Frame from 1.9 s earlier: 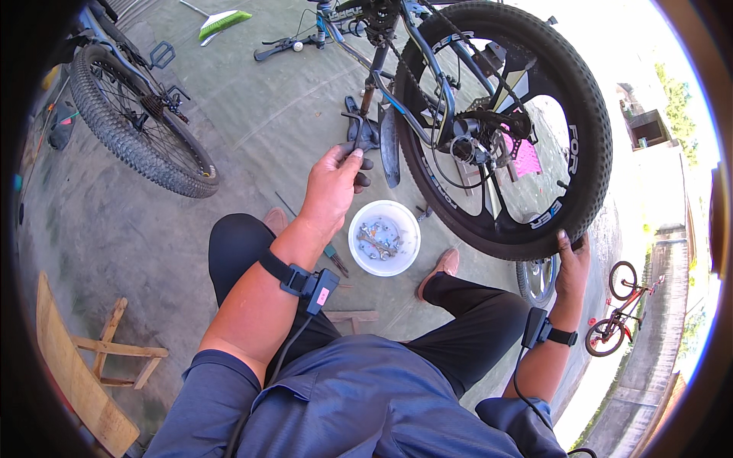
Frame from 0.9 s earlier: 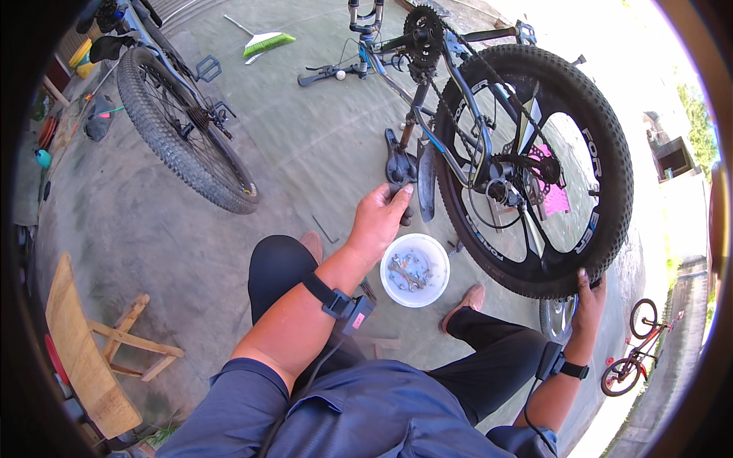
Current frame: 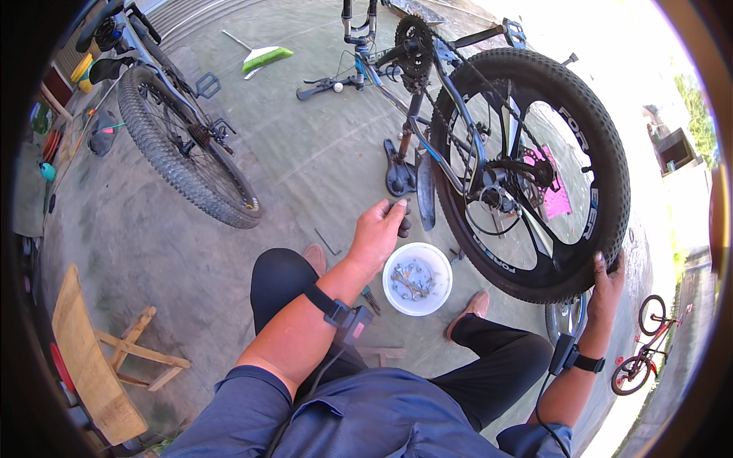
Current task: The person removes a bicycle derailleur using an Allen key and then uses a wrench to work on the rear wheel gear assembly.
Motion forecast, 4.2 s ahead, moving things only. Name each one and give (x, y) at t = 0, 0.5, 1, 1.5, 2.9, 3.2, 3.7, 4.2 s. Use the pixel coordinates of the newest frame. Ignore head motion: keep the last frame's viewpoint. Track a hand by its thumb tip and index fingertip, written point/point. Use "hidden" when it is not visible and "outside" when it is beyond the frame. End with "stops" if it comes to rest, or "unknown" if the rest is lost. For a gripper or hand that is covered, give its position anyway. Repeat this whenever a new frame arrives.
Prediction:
black rear bicycle wheel: (529, 175) (529, 174) (528, 175) (529, 174) (529, 175) (530, 177) (529, 183) (533, 190)
long black Allen key: (401, 207) (402, 207) (403, 206) (405, 209) (403, 210) (403, 213) (391, 232) (410, 240)
left hand: (403, 203)/(407, 215) (405, 202)/(409, 213) (405, 202)/(409, 214) (409, 204)/(412, 215) (406, 204)/(411, 214) (407, 212)/(410, 222) (395, 228)/(389, 233) (411, 221)/(409, 224)
right hand: (598, 253)/(612, 239) (581, 286)/(588, 271) (616, 236)/(627, 216) (586, 287)/(595, 273) (592, 273)/(597, 260) (586, 279)/(596, 264) (566, 291)/(571, 273) (556, 292)/(567, 269)

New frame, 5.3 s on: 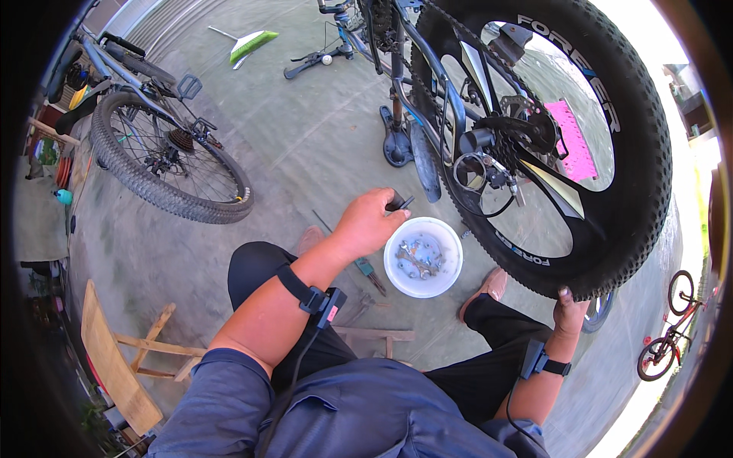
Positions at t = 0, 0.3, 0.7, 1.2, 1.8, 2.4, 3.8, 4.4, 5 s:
black rear bicycle wheel: (536, 140) (535, 140) (539, 140) (542, 149) (545, 152) (544, 154) (537, 149) stops
left hand: (407, 214)/(396, 211) (404, 213)/(395, 210) (404, 212)/(395, 211) (400, 212)/(392, 210) (402, 210)/(392, 208) (404, 211)/(395, 208) (390, 218)/(383, 211) stops

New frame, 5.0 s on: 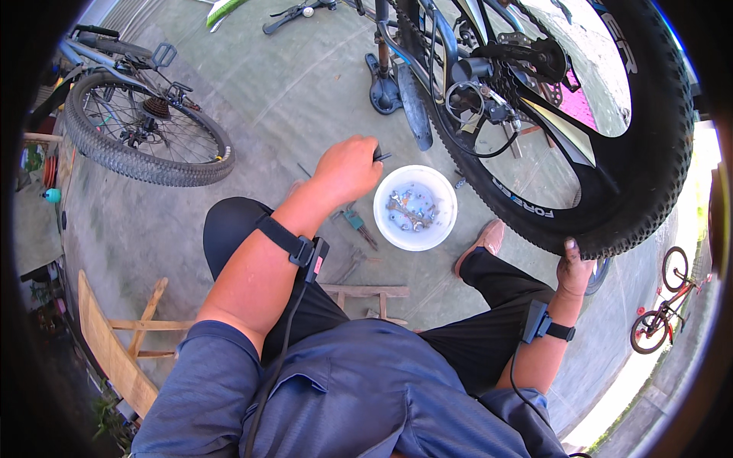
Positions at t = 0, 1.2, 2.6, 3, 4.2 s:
long black Allen key: (383, 157) (357, 186) stops
left hand: (376, 165)/(367, 159) (368, 163)/(355, 152) (331, 194)/(325, 187) (363, 224)/(364, 215) outside
right hand: (567, 243)/(589, 217) (512, 273)/(522, 260) (401, 226)/(408, 225) (392, 225)/(396, 221) (399, 223)/(405, 206)

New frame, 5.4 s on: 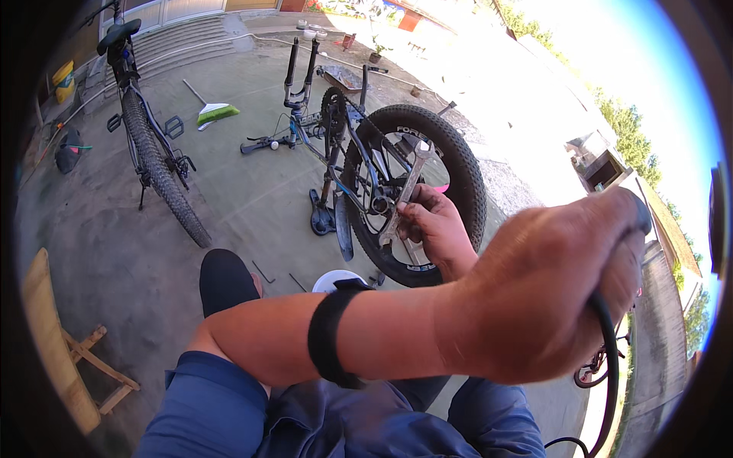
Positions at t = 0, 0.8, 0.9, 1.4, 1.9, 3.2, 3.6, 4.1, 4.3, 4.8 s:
black rear bicycle wheel: (412, 192) (412, 192) (412, 192) (412, 192) (443, 211) (452, 221) (450, 217) (454, 216) (453, 215) (448, 213)
steel open-ended wrench: (405, 195) (403, 272) (385, 287) (358, 265) (371, 254) (403, 234) (402, 236) (376, 223) (384, 219) (395, 220)
left hand: (613, 308)/(630, 271) (361, 303)/(363, 290) (373, 293)/(372, 292) (359, 260)/(365, 269) (374, 251)/(378, 261) (408, 234)/(411, 243) (405, 234)/(410, 241) (393, 226)/(392, 227) (403, 222)/(398, 221) (404, 221)/(396, 213)
right hand: (419, 207)/(419, 209) (399, 284)/(401, 283) (383, 295)/(385, 294) (462, 250)/(466, 240) (529, 241)/(530, 233) (547, 235)/(544, 231) (546, 232)/(543, 229) (554, 238)/(548, 235) (550, 235)/(543, 234) (540, 231)/(538, 231)

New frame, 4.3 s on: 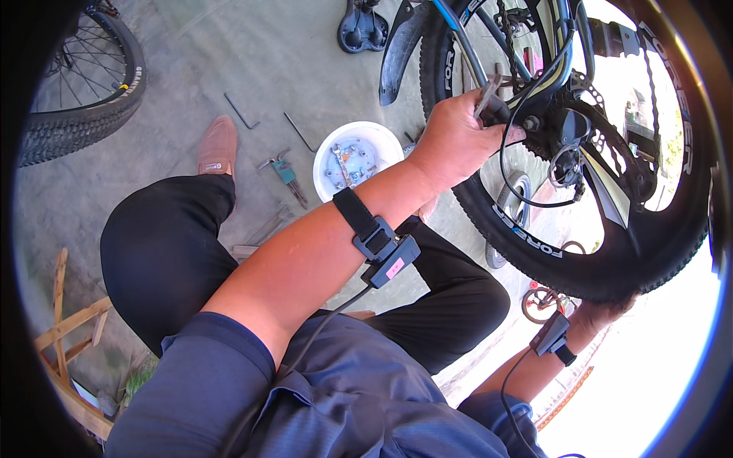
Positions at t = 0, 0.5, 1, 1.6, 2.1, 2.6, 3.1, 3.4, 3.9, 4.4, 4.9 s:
black rear bicycle wheel: (565, 135) (564, 132) (563, 132) (563, 130) (563, 128) (562, 130) (563, 130) (565, 131) (564, 119) (582, 137) (592, 148)
steel open-ended wrench: (483, 101) (508, 121) (503, 120) (505, 116) (507, 122) (503, 121) (505, 119) (505, 125) (435, 115) (329, 121) (335, 176)
left hand: (522, 138)/(509, 122) (525, 137)/(517, 111) (524, 137)/(515, 108) (525, 136)/(515, 109) (527, 139)/(518, 108) (523, 137)/(513, 111) (525, 136)/(511, 112) (522, 137)/(513, 111) (455, 125)/(443, 119) (345, 109)/(345, 118) (350, 150)/(354, 155)
right hand: (636, 295)/(629, 264) (637, 294)/(630, 264) (639, 295)/(634, 267) (639, 294)/(634, 266) (640, 296)/(634, 265) (640, 295)/(634, 265) (639, 296)/(634, 265) (632, 295)/(628, 266) (619, 282)/(621, 254) (614, 296)/(621, 244) (616, 304)/(621, 244)

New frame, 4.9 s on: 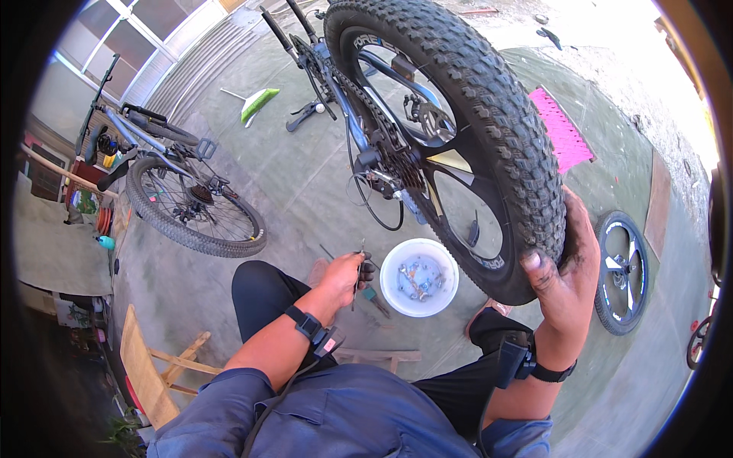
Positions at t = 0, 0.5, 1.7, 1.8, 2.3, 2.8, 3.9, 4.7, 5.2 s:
black rear bicycle wheel: (452, 149) (464, 158) (474, 189) (475, 191) (476, 189) (479, 189) (481, 183) (491, 170) (488, 168)
steel open-ended wrench: (359, 273) (391, 269) (407, 227) (404, 225) (401, 206) (391, 190) (395, 222) (420, 221) (396, 205)
left hand: (362, 255)/(370, 258) (391, 251)/(399, 253) (410, 219)/(417, 220) (407, 218)/(413, 218) (409, 205)/(414, 201) (397, 200)/(388, 200) (402, 214)/(397, 221) (420, 211)/(432, 215) (398, 212)/(392, 214)
right hand: (527, 258)/(550, 185) (560, 253)/(575, 190) unknown

